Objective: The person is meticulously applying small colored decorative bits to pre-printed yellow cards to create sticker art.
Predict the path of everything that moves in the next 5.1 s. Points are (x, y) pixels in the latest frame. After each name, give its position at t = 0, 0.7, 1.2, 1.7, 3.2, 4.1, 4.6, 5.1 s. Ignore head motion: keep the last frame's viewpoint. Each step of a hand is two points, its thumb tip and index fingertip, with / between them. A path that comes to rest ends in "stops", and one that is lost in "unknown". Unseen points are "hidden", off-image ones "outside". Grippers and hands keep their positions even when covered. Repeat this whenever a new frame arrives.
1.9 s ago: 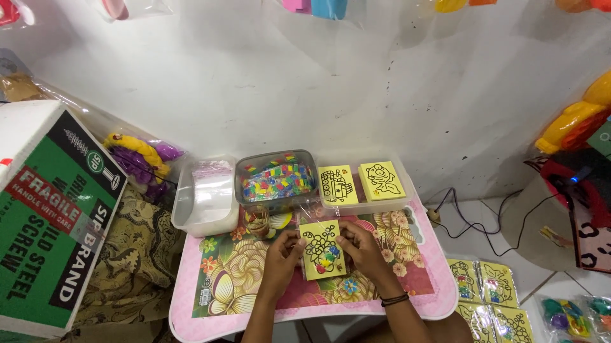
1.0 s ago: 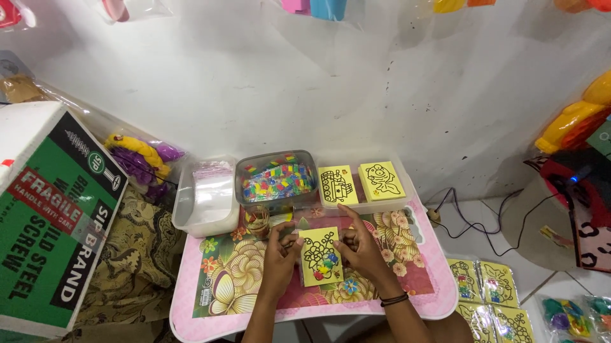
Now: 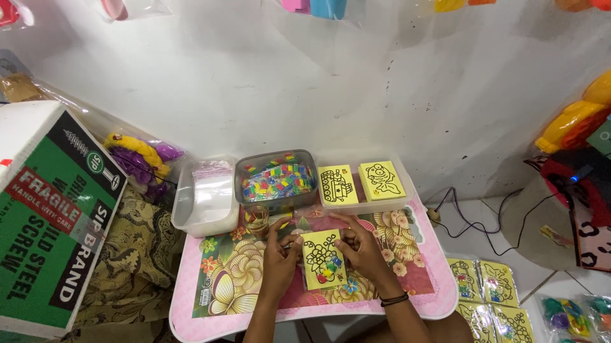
left hand: (300, 238)/(292, 221) (304, 239)/(295, 223) (300, 238)/(296, 224) (303, 239)/(307, 236) stops
right hand: (334, 240)/(328, 215) (335, 243)/(325, 225) (335, 244)/(326, 234) (335, 243)/(325, 227) (337, 237)/(333, 229) (341, 232)/(339, 238) stops

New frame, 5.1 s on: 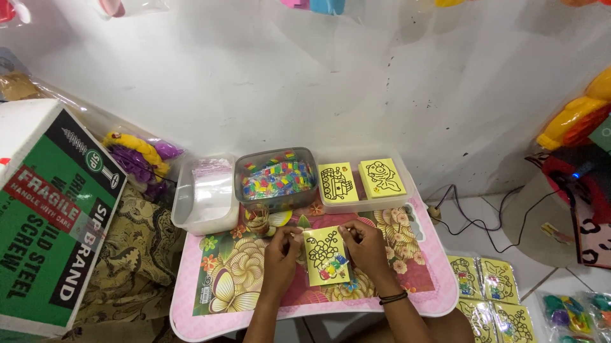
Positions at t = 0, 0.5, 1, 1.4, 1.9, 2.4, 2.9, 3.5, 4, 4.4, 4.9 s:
left hand: (299, 236)/(302, 235) (318, 249)/(319, 248) (319, 249)/(318, 230) (319, 248)/(313, 225) (319, 248)/(314, 224) (318, 249)/(314, 225) (317, 247)/(310, 223) (307, 242)/(305, 226) (303, 239)/(298, 227) stops
right hand: (341, 229)/(339, 235) (338, 234)/(340, 238) (328, 245)/(320, 225) (319, 249)/(316, 225) (319, 249)/(316, 224) (319, 250)/(316, 225) (320, 250)/(314, 223) (317, 252)/(319, 220) (335, 239)/(344, 207) stops

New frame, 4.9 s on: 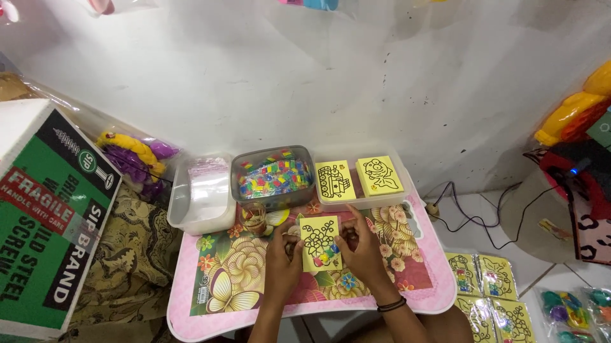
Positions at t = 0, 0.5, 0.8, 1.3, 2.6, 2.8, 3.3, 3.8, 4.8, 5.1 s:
bagged yellow grape-picture card with colored bits: (320, 244) (321, 242) (320, 242) (320, 242) (410, 242) (484, 260) (544, 331) (520, 319) (518, 309) (515, 310)
left hand: (301, 241)/(294, 222) (300, 241)/(292, 222) (298, 241)/(291, 222) (299, 242)/(293, 225) (296, 246)/(291, 228) (293, 247)/(289, 227) (297, 245)/(290, 229) (290, 245)/(280, 231) (308, 240)/(316, 244) (287, 250)/(278, 233)
right hand: (336, 236)/(345, 205) (338, 237)/(344, 207) (338, 238)/(343, 207) (337, 237)/(342, 209) (424, 236)/(423, 232) (502, 257)/(503, 252) (563, 327)/(571, 327) (533, 312)/(538, 310) (501, 320)/(502, 301) (505, 325)/(498, 302)

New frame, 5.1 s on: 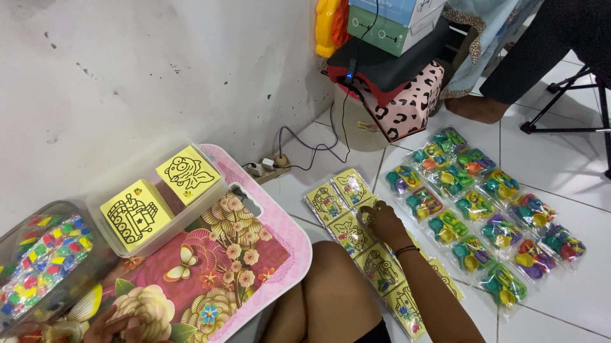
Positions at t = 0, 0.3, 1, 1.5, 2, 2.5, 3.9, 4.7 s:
left hand: (140, 319)/(119, 307) (137, 316)/(133, 312) (139, 315)/(125, 308) (138, 312)/(137, 306) (136, 312)/(136, 309) (137, 313)/(135, 309) (137, 317)/(139, 310) (139, 312)/(144, 304)
right hand: (372, 224)/(361, 209) (368, 224)/(360, 210) (341, 241)/(343, 220) (345, 244)/(344, 220) (346, 245)/(345, 221) (348, 239)/(346, 218) (332, 212)/(326, 195) (333, 209)/(330, 197)

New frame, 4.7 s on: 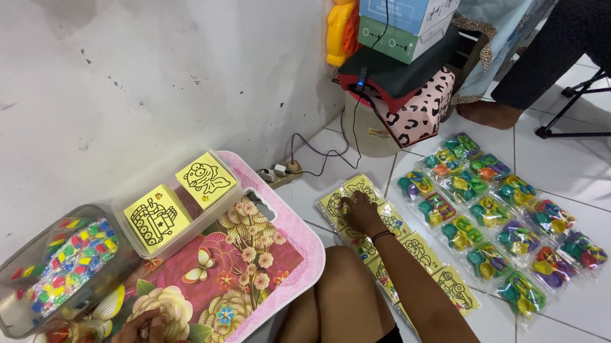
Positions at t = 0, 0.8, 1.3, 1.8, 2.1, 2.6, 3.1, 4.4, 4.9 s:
left hand: (158, 311)/(163, 303) (154, 315)/(156, 310) (159, 312)/(158, 309) (158, 313)/(159, 310) (157, 312)/(158, 310) (158, 314)/(156, 308) (161, 317)/(159, 308) outside outside
right hand: (345, 213)/(342, 201) (345, 215)/(341, 201) (364, 233)/(379, 219) (362, 239)/(381, 218) (362, 240)/(381, 219) (365, 232)/(381, 216) (282, 199)/(283, 172) (166, 319)/(154, 292) (177, 307)/(168, 284)

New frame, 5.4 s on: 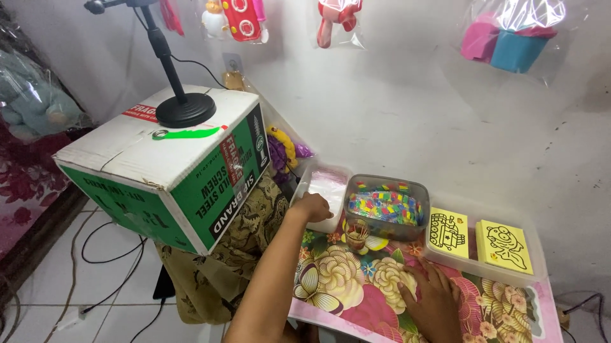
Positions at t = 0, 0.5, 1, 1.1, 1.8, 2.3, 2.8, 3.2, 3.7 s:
empty clear plastic bag: (325, 192) (341, 181) (436, 284) (435, 292) (423, 285) (426, 285) (420, 278) (421, 281) (419, 275)
left hand: (332, 212)/(328, 211) (332, 178)/(336, 177) (398, 287)/(404, 283) (401, 300)/(405, 300) (395, 274)/(403, 272) (403, 266)/(416, 284) (391, 272)/(403, 265) (405, 277)/(406, 282) (398, 264)/(393, 278)
right hand: (400, 286)/(405, 269) (401, 288)/(405, 270) (458, 283)/(433, 275) (453, 287)/(429, 281) (447, 287)/(444, 279) (451, 289)/(453, 290) (453, 282)/(449, 282) (449, 281)/(447, 279) (451, 279)/(446, 273)

